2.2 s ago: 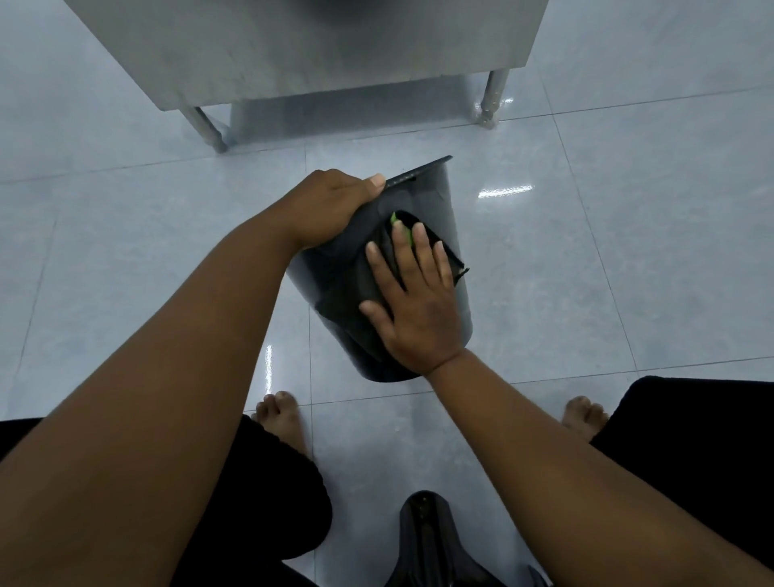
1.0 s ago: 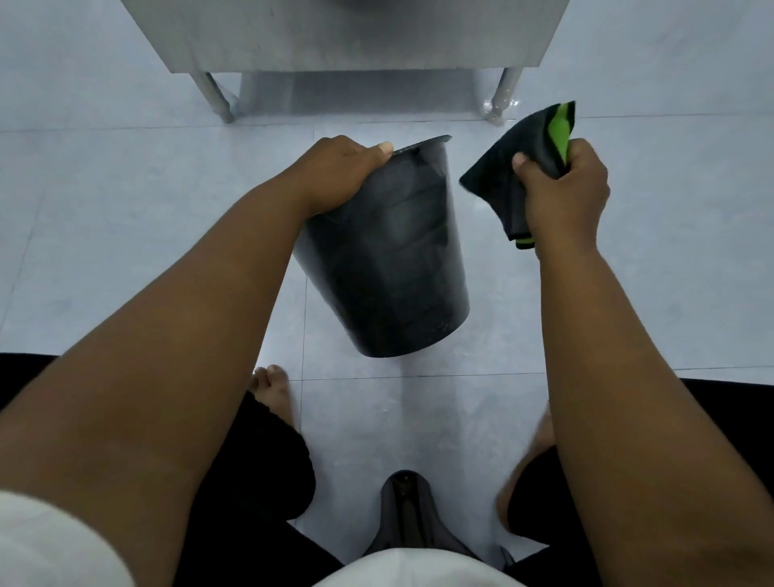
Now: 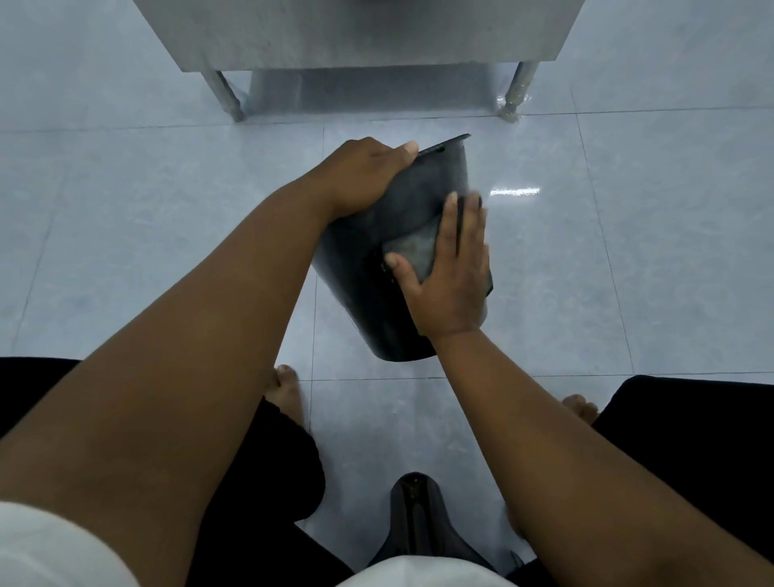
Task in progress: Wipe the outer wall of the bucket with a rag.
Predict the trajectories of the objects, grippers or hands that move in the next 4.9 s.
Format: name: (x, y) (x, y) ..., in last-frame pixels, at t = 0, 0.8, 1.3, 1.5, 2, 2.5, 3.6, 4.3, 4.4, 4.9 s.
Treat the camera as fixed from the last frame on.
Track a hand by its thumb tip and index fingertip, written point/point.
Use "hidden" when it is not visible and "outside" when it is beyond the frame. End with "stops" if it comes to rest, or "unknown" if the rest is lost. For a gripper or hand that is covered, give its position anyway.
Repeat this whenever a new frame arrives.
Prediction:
black plastic bucket: (399, 252) (399, 246) (400, 256) (400, 249) (395, 253) (404, 249) (411, 251) (403, 262) (396, 260) (386, 263)
gray and green rag: (435, 254) (380, 275) (466, 267) (401, 264) (467, 279) (389, 238) (388, 279) (426, 230) (402, 267) (443, 289)
left hand: (415, 139)/(392, 191) (400, 142)/(404, 192) (403, 150)/(383, 193) (398, 143)/(363, 193) (403, 144)/(387, 196) (408, 116)/(403, 180) (415, 141)/(383, 197) (409, 178)/(374, 213) (406, 167)/(390, 195) (394, 157)/(342, 195)
right hand: (394, 248)/(456, 199) (333, 314)/(345, 240) (484, 217)/(473, 226) (356, 281)/(394, 224) (479, 243)/(479, 239) (342, 265)/(362, 201) (349, 307)/(345, 251) (385, 233)/(458, 183) (349, 290)/(395, 218) (460, 249)/(460, 248)

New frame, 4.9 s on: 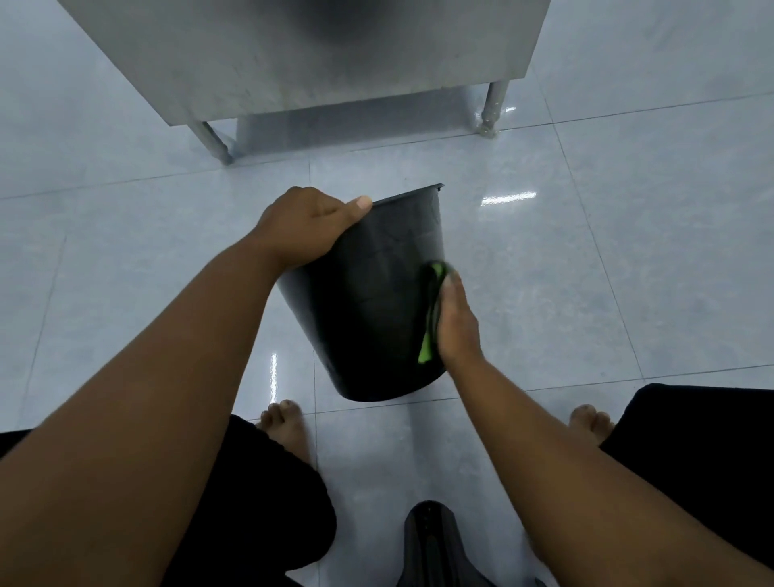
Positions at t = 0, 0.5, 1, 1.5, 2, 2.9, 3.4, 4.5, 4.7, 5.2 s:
black plastic bucket: (370, 295) (386, 288) (383, 294) (381, 296) (378, 294) (393, 299) (386, 302) (379, 291) (379, 283) (408, 283)
gray and green rag: (434, 312) (372, 288) (415, 253) (453, 304) (387, 304) (369, 295) (449, 256) (380, 337) (428, 290) (366, 311)
left hand: (367, 194)/(321, 234) (366, 190)/(340, 241) (367, 200)/(351, 254) (356, 197)/(327, 242) (344, 215)/(350, 248) (387, 178)/(370, 234) (376, 206)/(346, 246) (352, 192)/(320, 238) (339, 190)/(345, 238) (411, 183)/(419, 206)
right hand: (445, 273)/(448, 269) (333, 320)/(344, 252) (397, 225)/(440, 197) (453, 269)/(462, 265) (341, 340)/(371, 262) (327, 312)/(349, 248) (460, 224)/(459, 219) (345, 371)/(369, 300) (407, 289)/(450, 237) (345, 330)/(321, 287)

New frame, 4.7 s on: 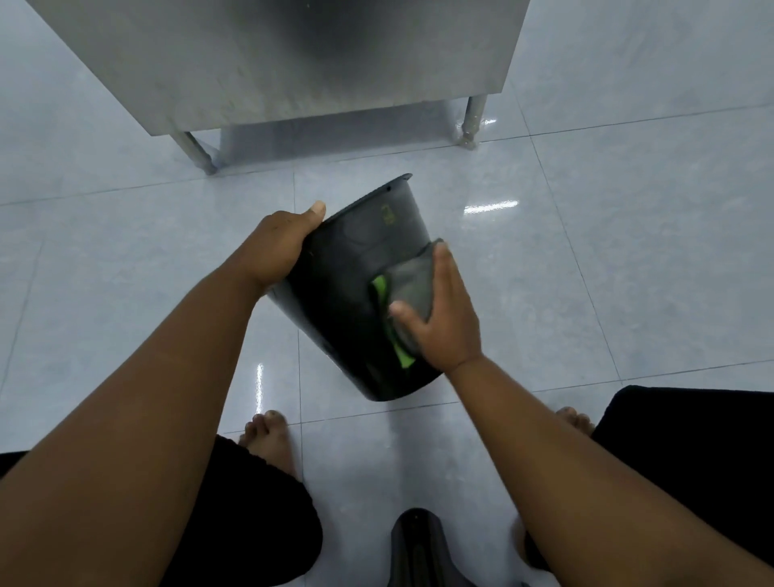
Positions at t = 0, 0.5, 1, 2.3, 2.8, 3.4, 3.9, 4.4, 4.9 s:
black plastic bucket: (363, 290) (391, 290) (375, 298) (370, 298) (369, 306) (367, 305) (360, 294) (367, 299) (376, 309)
gray and green rag: (411, 297) (350, 318) (426, 259) (346, 313) (390, 254) (440, 271) (376, 333) (385, 280) (448, 262)
left hand: (322, 200)/(329, 246) (391, 192)/(401, 214) (374, 183)/(392, 233) (367, 173)/(359, 236) (368, 189)/(335, 247) (344, 210)/(334, 250) (332, 195)/(321, 232) (342, 202)/(312, 242) (351, 196)/(343, 250)
right hand: (391, 295)/(432, 245) (329, 337)/(305, 295) (423, 241)/(444, 221) (320, 340)/(316, 277) (376, 245)/(420, 210) (434, 261)/(433, 262) (348, 361)/(358, 303) (357, 289)/(398, 242) (446, 240)/(444, 236)

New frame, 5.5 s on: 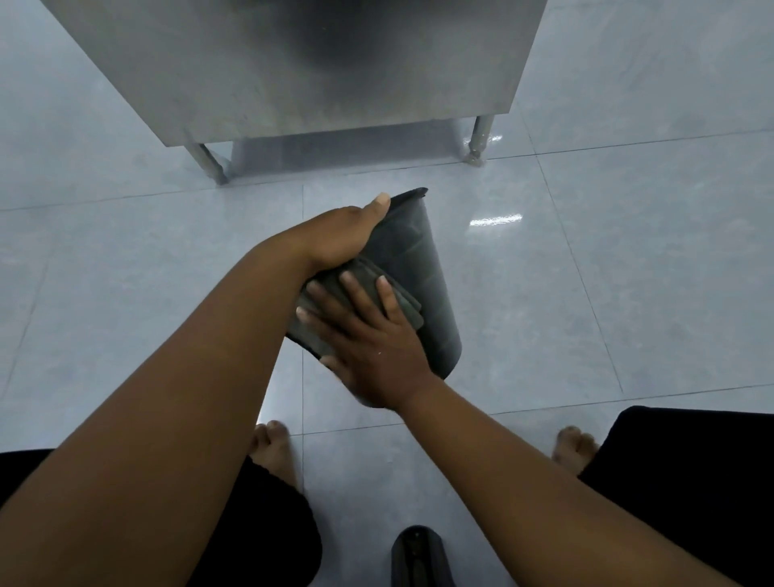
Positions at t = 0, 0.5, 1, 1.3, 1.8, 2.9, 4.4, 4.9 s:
black plastic bucket: (380, 303) (371, 310) (376, 307) (373, 312) (363, 299) (368, 311) (354, 307) (354, 315)
gray and green rag: (354, 315) (442, 237) (346, 318) (449, 243) (377, 345) (426, 241) (379, 267) (425, 234)
left hand: (390, 191)/(397, 243) (387, 204)/(397, 253) (397, 207)/(395, 250) (396, 228)/(391, 264) (363, 210)/(367, 244) (378, 221)/(347, 267) (348, 218)/(321, 263) (343, 234)/(338, 276)
right hand: (323, 354)/(302, 307) (435, 234)/(446, 215) (314, 358)/(319, 289) (437, 237)/(443, 219) (356, 371)/(376, 310) (419, 235)/(438, 209) (365, 278)/(381, 224) (417, 231)/(411, 217)

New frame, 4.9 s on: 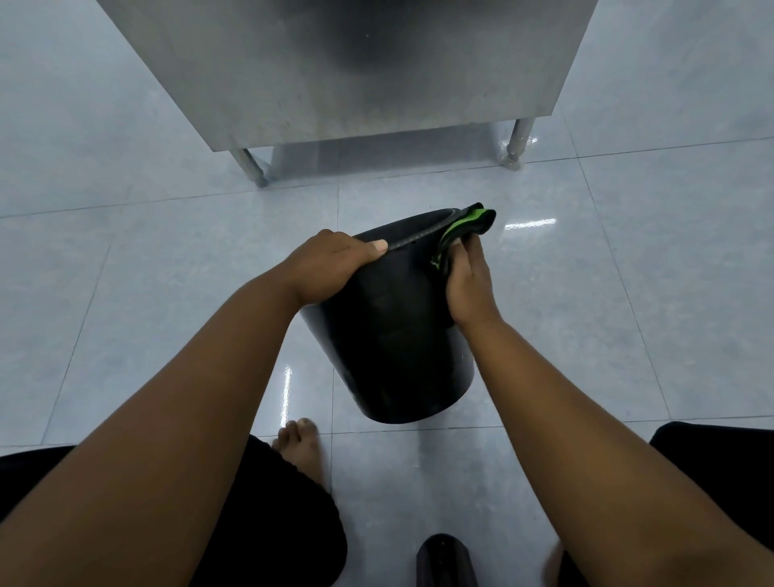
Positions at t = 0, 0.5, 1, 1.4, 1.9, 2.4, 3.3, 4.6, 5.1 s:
black plastic bucket: (391, 320) (391, 312) (400, 316) (398, 315) (388, 323) (404, 333) (393, 327) (390, 335) (398, 343)
gray and green rag: (463, 240) (376, 331) (459, 273) (374, 340) (458, 291) (477, 263) (471, 297) (357, 332) (465, 261)
left hand: (383, 239)/(375, 280) (372, 225)/(356, 272) (367, 224)/(350, 275) (378, 204)/(364, 254) (367, 220)/(334, 263) (384, 234)/(350, 273) (360, 235)/(356, 274) (385, 227)/(358, 264) (390, 240)/(381, 272)
right hand: (456, 236)/(449, 223) (354, 363)/(343, 318) (459, 274)/(475, 246) (353, 387)/(331, 340) (456, 291)/(468, 276) (473, 251)/(464, 247) (466, 300)/(478, 279) (337, 364)/(326, 321) (454, 265)/(467, 239)

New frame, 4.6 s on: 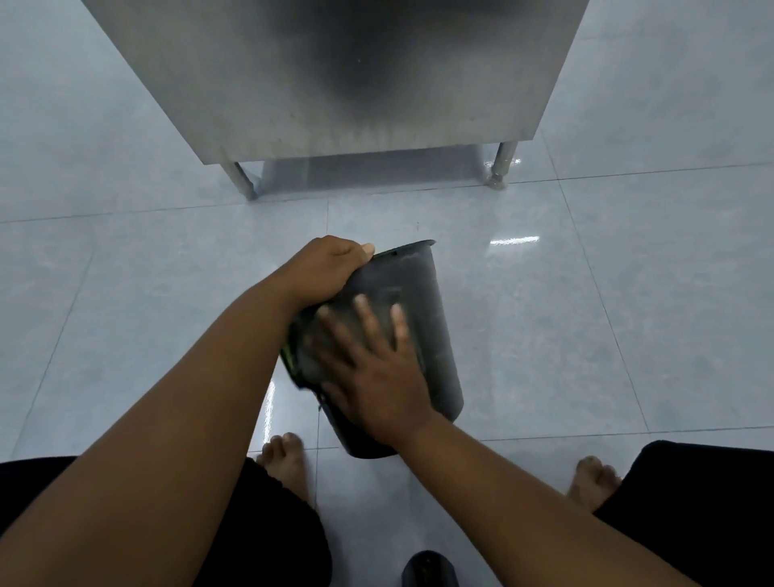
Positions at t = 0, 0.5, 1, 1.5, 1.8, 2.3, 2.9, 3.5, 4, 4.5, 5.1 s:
black plastic bucket: (377, 349) (385, 356) (388, 344) (389, 344) (389, 332) (389, 331) (374, 338) (391, 337) (391, 335) (380, 332) (401, 322)
gray and green rag: (345, 345) (451, 277) (384, 335) (423, 285) (376, 374) (417, 307) (452, 318) (421, 297) (388, 320) (453, 323) (376, 358)
left hand: (374, 243)/(347, 278) (379, 255)/(370, 287) (367, 249)/(358, 282) (389, 246)/(361, 281) (377, 237)/(354, 274) (390, 252)/(387, 278) (375, 247)/(376, 281) (403, 239)/(379, 291) (390, 233)/(352, 266) (370, 236)/(352, 282) (388, 223)/(361, 267)
right hand: (325, 377)/(314, 334) (440, 281)/(453, 255) (355, 377)/(353, 323) (401, 299)/(429, 255) (359, 410)/(348, 366) (387, 324)/(423, 272) (454, 313)/(446, 308) (410, 305)/(436, 256) (358, 354)/(366, 297) (458, 329)/(461, 310) (361, 391)/(343, 367)

